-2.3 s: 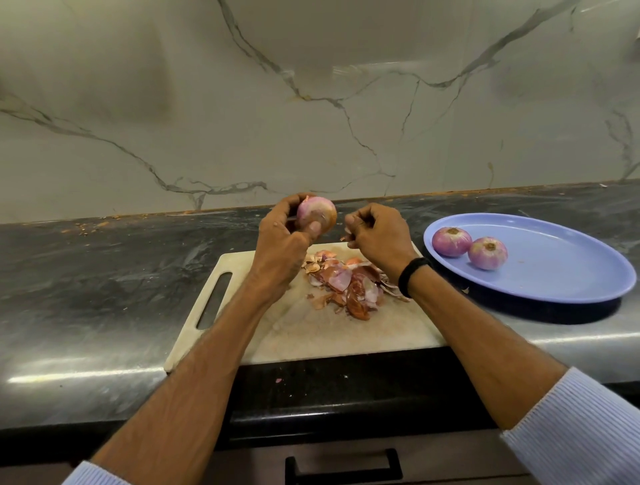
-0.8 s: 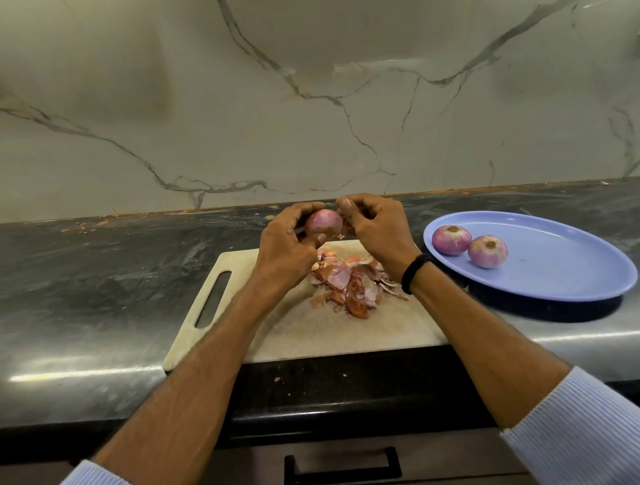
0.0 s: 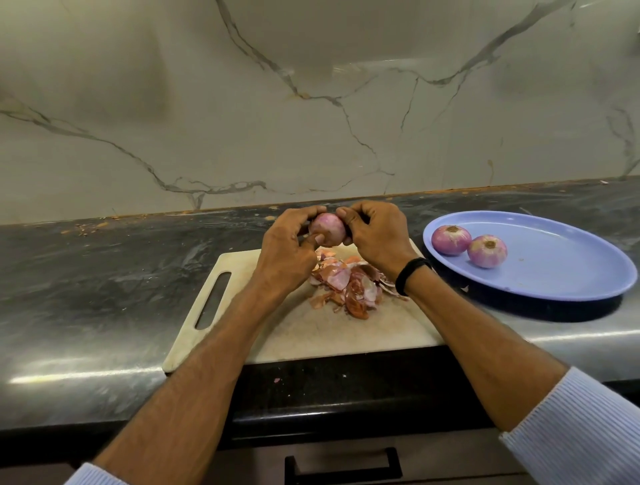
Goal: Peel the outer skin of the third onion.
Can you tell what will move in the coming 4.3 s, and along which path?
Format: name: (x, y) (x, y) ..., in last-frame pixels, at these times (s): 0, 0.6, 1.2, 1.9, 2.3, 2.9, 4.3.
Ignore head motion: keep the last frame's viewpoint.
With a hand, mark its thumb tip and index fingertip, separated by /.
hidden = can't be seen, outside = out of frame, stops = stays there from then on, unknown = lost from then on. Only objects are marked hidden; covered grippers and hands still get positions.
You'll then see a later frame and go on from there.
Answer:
red onion: (327, 229) (327, 230) (316, 211) (314, 219) (315, 222) (312, 221) (312, 218)
left hand: (320, 238)/(318, 207) (322, 236)/(318, 207) (309, 216)/(309, 195) (303, 219)/(320, 199) (305, 222)/(323, 203) (309, 216)/(318, 208) (304, 209)/(309, 205)
right hand: (340, 207)/(340, 215) (335, 211)/(337, 217) (350, 204)/(347, 200) (314, 235)/(326, 209) (315, 237)/(325, 216) (318, 230)/(328, 216) (312, 233)/(328, 205)

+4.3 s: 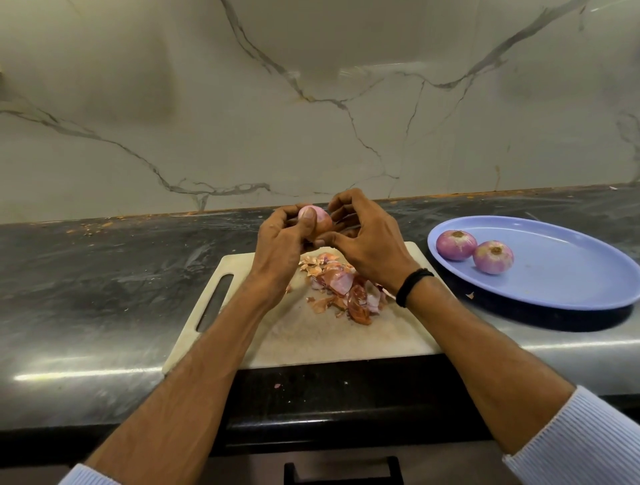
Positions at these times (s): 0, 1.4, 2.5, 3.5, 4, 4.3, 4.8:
left hand: (307, 212)/(313, 209) (303, 205)/(310, 214) (312, 209)/(313, 207) (309, 212)/(313, 199) (306, 212)/(314, 199) (295, 201)/(315, 205) (292, 199)/(324, 216)
right hand: (315, 236)/(332, 208) (325, 226)/(335, 212) (340, 219)/(339, 221) (333, 224)/(339, 205) (329, 225)/(334, 208) (322, 241)/(328, 211) (314, 244)/(328, 218)

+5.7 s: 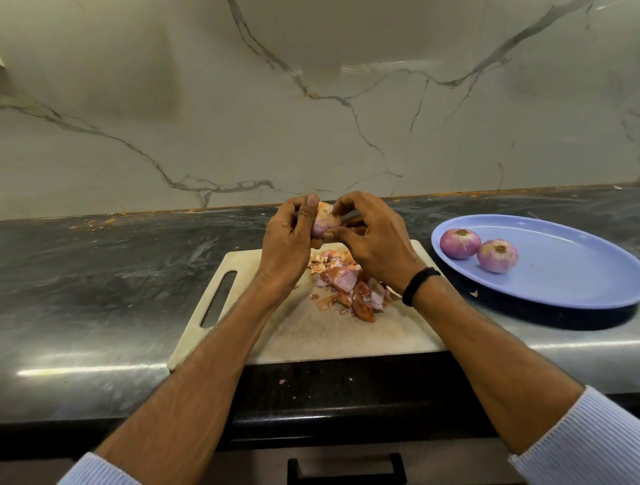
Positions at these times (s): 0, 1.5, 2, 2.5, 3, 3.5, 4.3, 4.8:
red onion: (323, 221) (326, 223) (323, 221) (320, 219) (328, 221) (319, 217) (314, 215) (295, 211)
left hand: (310, 197)/(320, 203) (312, 206)/(319, 202) (305, 202)/(317, 203) (307, 202)/(314, 196) (311, 205)/(320, 199) (300, 201)/(305, 196) (292, 199)/(300, 196) (276, 201)/(277, 199)
right hand: (327, 227)/(338, 213) (324, 240)/(337, 209) (329, 234)/(350, 234) (343, 215)/(337, 207) (360, 217)/(347, 218) (347, 216)/(343, 205) (349, 223)/(343, 225) (347, 224)/(343, 222)

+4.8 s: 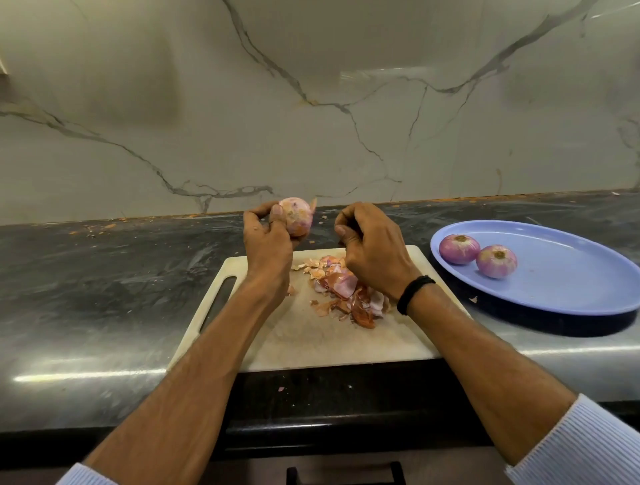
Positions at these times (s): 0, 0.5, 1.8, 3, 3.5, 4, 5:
red onion: (294, 217) (320, 225) (324, 226) (324, 222) (322, 222) (315, 219) (317, 218)
left hand: (275, 207)/(277, 205) (308, 212)/(319, 210) (330, 219)/(317, 208) (322, 211)/(316, 205) (321, 212)/(314, 206) (304, 207)/(307, 210) (307, 204)/(309, 212)
right hand: (346, 230)/(342, 228) (349, 221)/(343, 221) (348, 226)/(347, 227) (349, 223)/(345, 223) (342, 217)/(343, 217) (356, 224)/(347, 225) (337, 223)/(334, 215)

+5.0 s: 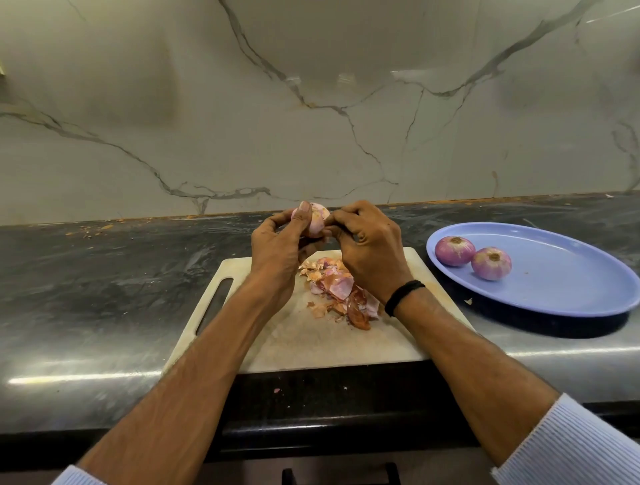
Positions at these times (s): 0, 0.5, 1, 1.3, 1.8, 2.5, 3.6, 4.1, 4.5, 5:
red onion: (313, 220) (312, 220) (311, 218) (312, 220) (315, 223) (319, 224) (320, 221) (309, 223) (320, 228) (330, 231)
left hand: (304, 206)/(306, 214) (301, 205)/(299, 216) (300, 203)/(297, 213) (299, 205)/(298, 214) (307, 208)/(308, 215) (307, 212)/(310, 210) (303, 221)/(317, 211) (287, 220)/(309, 209) (311, 215)/(333, 219) (322, 216)/(344, 228)
right hand: (333, 225)/(331, 217) (351, 229)/(344, 228) (322, 229)/(327, 208) (343, 225)/(339, 224) (326, 221)/(332, 212) (351, 214)/(348, 207) (367, 215)/(361, 218) (362, 221)/(354, 213) (332, 213)/(334, 217) (353, 214)/(347, 217)

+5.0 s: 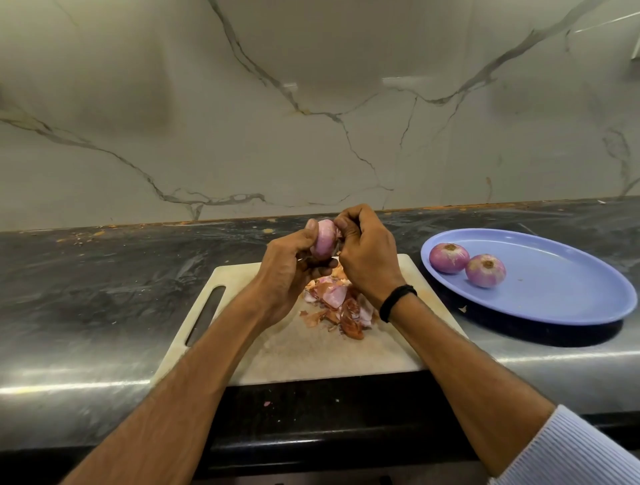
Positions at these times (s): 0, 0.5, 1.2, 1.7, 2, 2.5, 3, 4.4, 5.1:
red onion: (323, 239) (313, 239) (317, 239) (309, 239) (307, 239) (297, 245) (303, 247) (299, 234) (306, 233)
left hand: (315, 223)/(337, 236) (304, 224)/(326, 236) (300, 222)/(328, 235) (294, 221)/(322, 232) (292, 213)/(321, 232) (269, 205)/(312, 248) (280, 210)/(315, 255) (274, 208)/(311, 234) (295, 220)/(315, 220)
right hand: (346, 222)/(340, 224) (341, 226)/(342, 220) (351, 223)/(345, 227) (324, 226)/(324, 226) (327, 231)/(321, 223) (304, 257)/(304, 230) (307, 257)/(311, 239) (338, 234)/(334, 236) (317, 236)/(321, 224)

